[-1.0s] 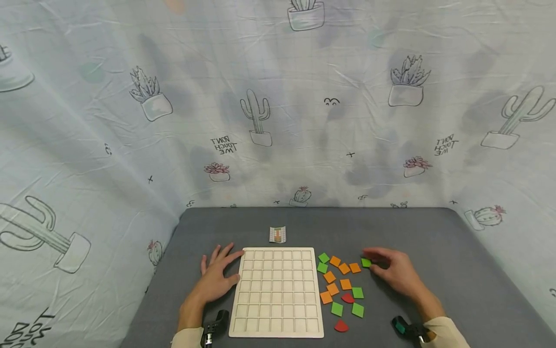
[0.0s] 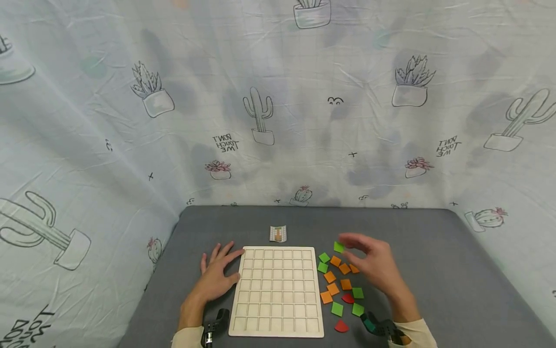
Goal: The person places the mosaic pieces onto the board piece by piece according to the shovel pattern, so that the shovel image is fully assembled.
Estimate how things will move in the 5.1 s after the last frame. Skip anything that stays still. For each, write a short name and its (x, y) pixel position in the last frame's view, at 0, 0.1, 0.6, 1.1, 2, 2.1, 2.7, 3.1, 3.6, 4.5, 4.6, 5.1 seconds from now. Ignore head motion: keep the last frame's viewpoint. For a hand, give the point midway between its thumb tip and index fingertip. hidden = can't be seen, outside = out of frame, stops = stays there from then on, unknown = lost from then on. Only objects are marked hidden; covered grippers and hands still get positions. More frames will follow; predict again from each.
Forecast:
green square tile: (339, 247) (335, 246) (316, 241) (299, 236) (277, 245) (274, 248) (269, 254) stops
right hand: (340, 248) (336, 246) (316, 241) (297, 236) (273, 245) (271, 248) (265, 254) (263, 254) (269, 254) (331, 275) (338, 276) (356, 285)

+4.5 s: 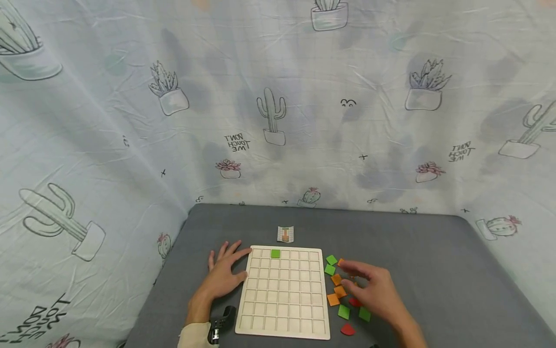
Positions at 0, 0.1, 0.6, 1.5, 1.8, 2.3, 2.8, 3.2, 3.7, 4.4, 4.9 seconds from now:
green square tile: (365, 296) (365, 296) (365, 296) (365, 297) (365, 295) (367, 282) (346, 259) (330, 246) (312, 244) (294, 249) (289, 253)
right hand: (339, 276) (346, 278) (364, 288) (363, 296) (364, 296) (368, 282) (347, 260) (330, 247) (312, 244) (293, 250) (287, 253)

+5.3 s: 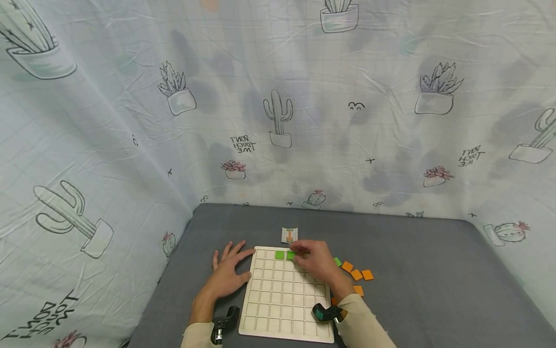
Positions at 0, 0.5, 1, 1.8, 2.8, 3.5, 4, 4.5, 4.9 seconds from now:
green square tile: (370, 319) (370, 319) (370, 319) (370, 319) (370, 319) (370, 321) (370, 320) (374, 307) (368, 289)
right hand: (288, 255) (286, 255) (293, 254) (345, 282) (372, 321) (367, 324) (368, 323) (375, 310) (369, 290)

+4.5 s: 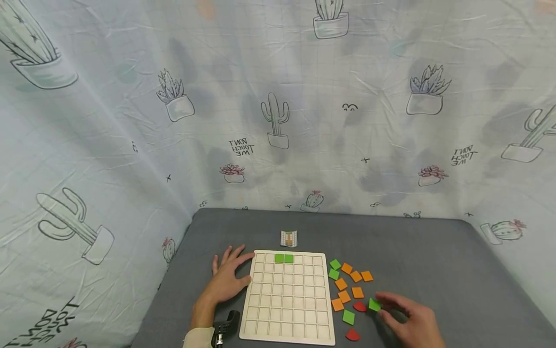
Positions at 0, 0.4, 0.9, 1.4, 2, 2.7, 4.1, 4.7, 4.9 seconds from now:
green square tile: (374, 305) (368, 287) (350, 263) (331, 251) (315, 249) (302, 256) (298, 261) stops
right hand: (375, 309) (369, 288) (351, 265) (331, 252) (314, 250) (302, 255) (302, 258) (326, 268) (337, 271)

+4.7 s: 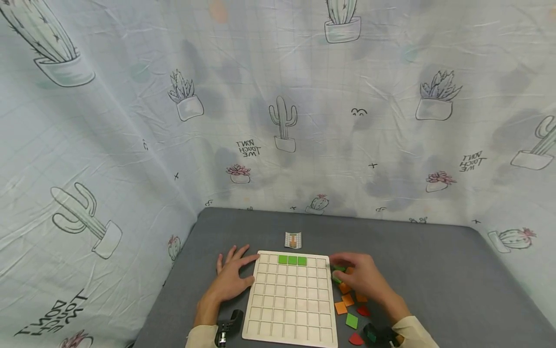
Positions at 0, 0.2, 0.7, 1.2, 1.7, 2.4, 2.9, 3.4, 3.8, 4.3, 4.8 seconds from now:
orange square tile: (371, 280) (371, 280) (371, 280) (371, 280) (370, 281) (371, 281) (371, 273) (346, 265) (328, 264) (310, 266) (297, 268)
right hand: (330, 269) (342, 273) (367, 280) (369, 280) (370, 281) (370, 282) (371, 274) (347, 265) (327, 263) (310, 265) (296, 267)

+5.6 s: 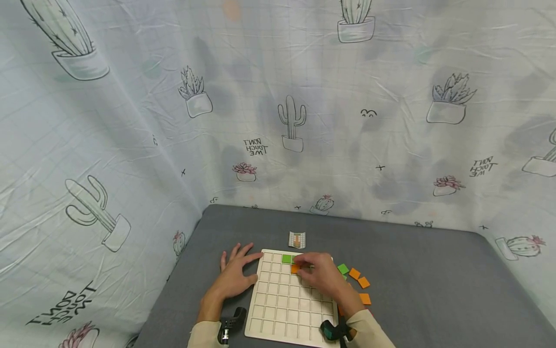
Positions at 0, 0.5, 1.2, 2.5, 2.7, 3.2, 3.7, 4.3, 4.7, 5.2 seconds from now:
orange square tile: (364, 282) (364, 282) (364, 282) (364, 282) (364, 282) (363, 283) (364, 284) (366, 283) (358, 280) (341, 269)
right hand: (292, 270) (293, 270) (309, 270) (353, 283) (358, 283) (360, 282) (362, 284) (366, 284) (357, 280) (342, 270)

